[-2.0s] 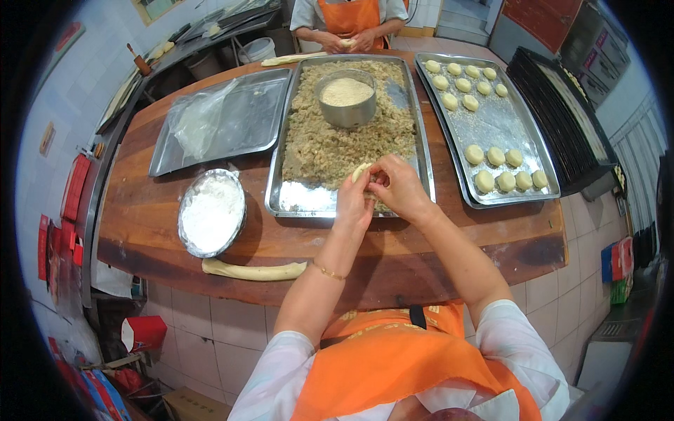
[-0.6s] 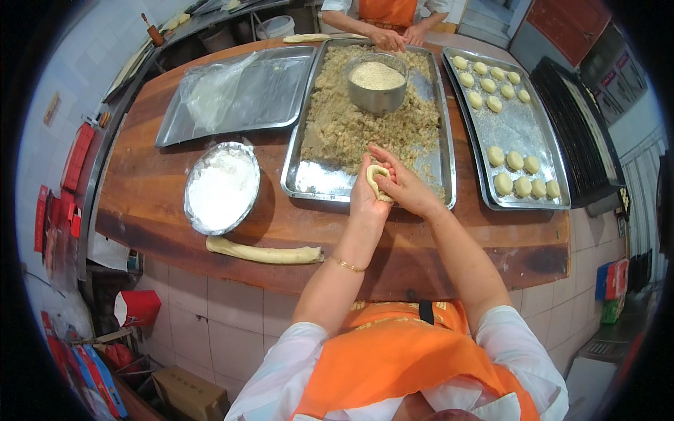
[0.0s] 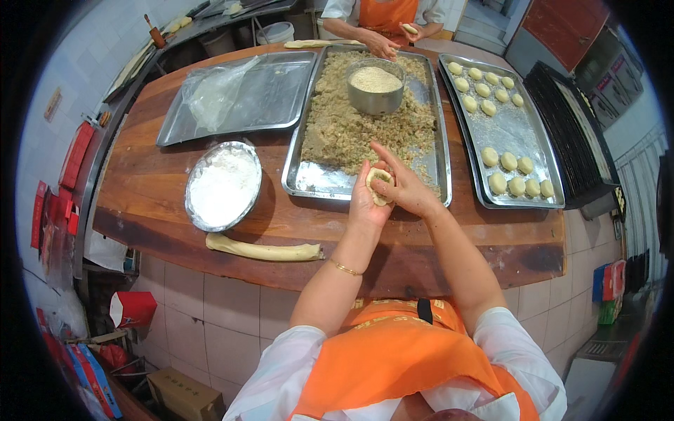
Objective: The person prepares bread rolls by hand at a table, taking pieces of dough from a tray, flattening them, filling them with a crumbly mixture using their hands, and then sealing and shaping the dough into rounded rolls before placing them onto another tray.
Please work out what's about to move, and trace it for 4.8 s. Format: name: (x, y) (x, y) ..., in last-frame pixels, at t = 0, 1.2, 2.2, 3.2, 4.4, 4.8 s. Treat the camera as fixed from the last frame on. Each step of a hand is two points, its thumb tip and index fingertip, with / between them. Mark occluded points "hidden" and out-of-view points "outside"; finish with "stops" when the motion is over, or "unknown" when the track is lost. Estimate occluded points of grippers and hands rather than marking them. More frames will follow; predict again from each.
round filled dough bun: (379, 185) (374, 185) (374, 191) (399, 184) (414, 204) (416, 209)
left hand: (359, 162)/(377, 165) (360, 166)/(377, 165) (363, 171)/(374, 172) (381, 173)/(401, 166) (400, 192)/(419, 192) (412, 203)/(418, 188)
right hand: (374, 184)/(373, 147) (386, 181)/(380, 143) (373, 196)/(365, 162) (391, 178)/(382, 163) (421, 185)/(387, 183) (429, 183)/(388, 188)

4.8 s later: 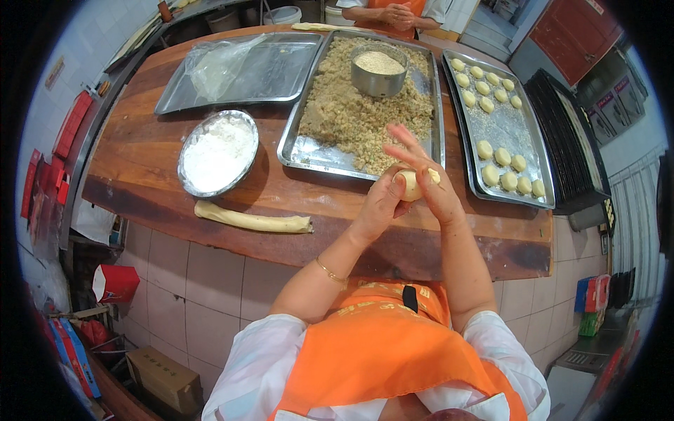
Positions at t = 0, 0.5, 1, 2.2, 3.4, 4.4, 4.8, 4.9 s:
round filled dough bun: (410, 184) (410, 185) (408, 187) (391, 182) (391, 199) (373, 231) (366, 244) (367, 244)
left hand: (406, 178)/(413, 167) (401, 177)/(412, 175) (404, 178)/(420, 180) (373, 167)/(396, 161) (385, 176)/(403, 180) (371, 206)/(364, 186) (366, 212)/(363, 187) (366, 213)/(364, 188)
right hand: (425, 157)/(383, 162) (426, 156)/(384, 167) (425, 158)/(384, 171) (411, 177)/(415, 170) (406, 204)/(410, 196) (428, 236)/(429, 222) (431, 241)/(428, 233) (431, 239)/(428, 231)

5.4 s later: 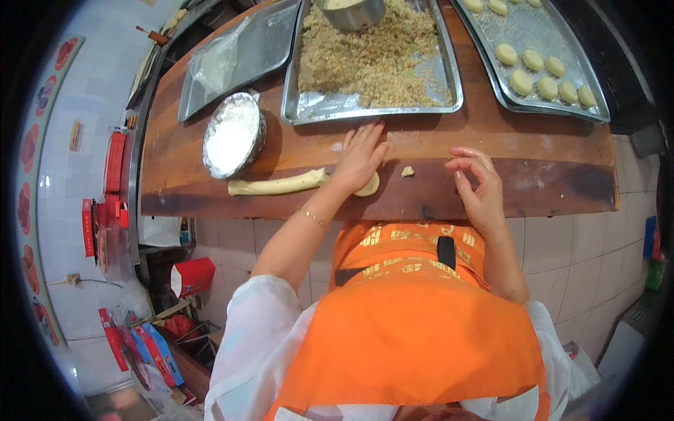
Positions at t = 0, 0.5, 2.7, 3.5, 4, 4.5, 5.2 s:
round filled dough bun: (368, 184) (365, 172) (564, 69) stops
long dough rope: (278, 186) (278, 186) (281, 188) (321, 182) (328, 183) (309, 186) (312, 186)
left hand: (385, 147)/(378, 123) (355, 161)/(367, 152) (285, 197)/(283, 180) (267, 193)/(266, 182) (241, 195)/(244, 184) (329, 190)/(327, 172) (365, 180)/(365, 175)
right hand: (460, 175)/(455, 168) (422, 186)/(416, 161) (366, 168)/(362, 158) (388, 173)/(388, 166) (417, 168)/(410, 160) (389, 184)/(387, 173) (373, 185)/(378, 184)

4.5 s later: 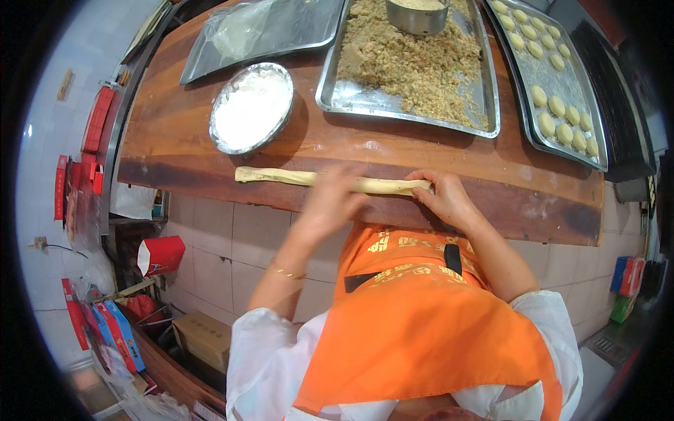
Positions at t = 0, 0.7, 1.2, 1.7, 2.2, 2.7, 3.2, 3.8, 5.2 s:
long dough rope: (332, 181) (333, 182) (320, 179) (320, 179) (318, 179) (314, 179) (313, 177) (307, 180) (307, 180)
flattened dough wrapper: hidden hidden (461, 166) (434, 198) (425, 199) (425, 199) (425, 199) (432, 200) (435, 201)
left hand: (351, 188)/(351, 169) (387, 184)/(387, 178) (432, 193)/(439, 177) (422, 200)/(428, 190) (377, 181)/(380, 160) (377, 179)/(381, 168) (391, 172)/(390, 163) (425, 167)/(438, 149) (438, 187)/(448, 159)
right hand: (415, 191)/(412, 181) (397, 190)/(401, 190) (461, 168)/(455, 154) (437, 182)/(437, 178) (432, 176)/(432, 170) (384, 178)/(383, 166) (419, 173)/(413, 164) (445, 182)/(440, 170) (503, 190)/(497, 186)

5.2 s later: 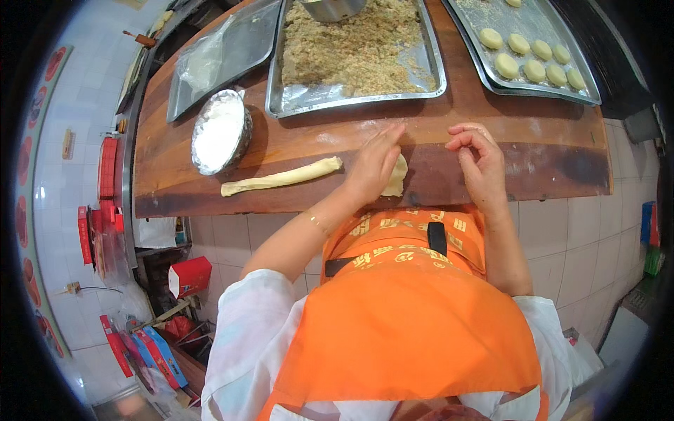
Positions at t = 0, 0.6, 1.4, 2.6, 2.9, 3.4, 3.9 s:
flattened dough wrapper: (396, 177) (389, 187) (368, 166) (366, 159) (365, 156) (358, 140) (354, 109)
clump of crumbly filling: hidden hidden hidden hidden (390, 57) (385, 42) (395, 52)
left hand: (399, 163)/(402, 131) (380, 171)/(376, 168) (352, 157)/(359, 147) (351, 147)/(358, 142) (349, 146)/(359, 137) (349, 131)/(360, 122) (342, 98)/(355, 90)
right hand: (465, 149)/(456, 147) (457, 152)/(448, 150) (382, 68)/(375, 46) (382, 32)/(385, 50) (376, 32)/(380, 50) (388, 25)/(377, 34) (391, 29)/(387, 44)

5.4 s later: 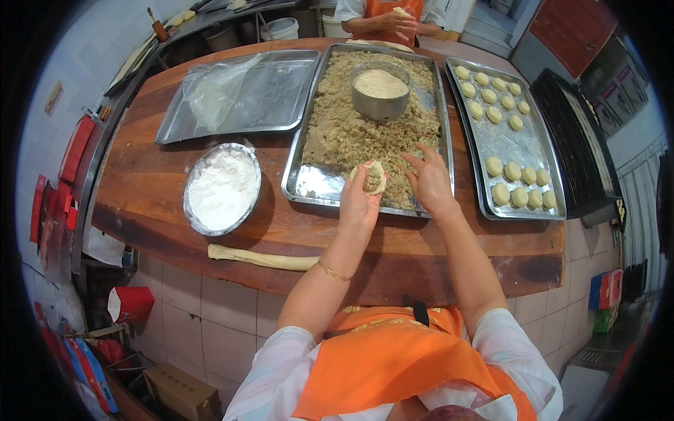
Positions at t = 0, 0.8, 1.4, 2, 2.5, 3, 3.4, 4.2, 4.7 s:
flattened dough wrapper: (370, 178) (369, 190) (374, 188) (374, 186) (386, 179) (382, 181) (381, 187) (395, 209) (406, 216)
clump of crumbly filling: (372, 179) (374, 192) (378, 188) (374, 185) (389, 180) (383, 180) (388, 188) (399, 206) hidden
left hand: (361, 167)/(367, 161) (353, 160)/(375, 161) (353, 159)/(366, 168) (357, 165)/(370, 165) (364, 154)/(375, 163) (362, 161)/(380, 158) (368, 169)/(379, 170) (376, 190)/(396, 184) (384, 204)/(405, 194)
right hand: (405, 169)/(405, 152) (378, 191)/(371, 177) (371, 183)/(374, 154) (382, 176)/(387, 143) (393, 162)/(383, 144) (393, 171)/(391, 145) (379, 195)/(373, 168) (381, 222)/(378, 184) (388, 226)/(388, 178)

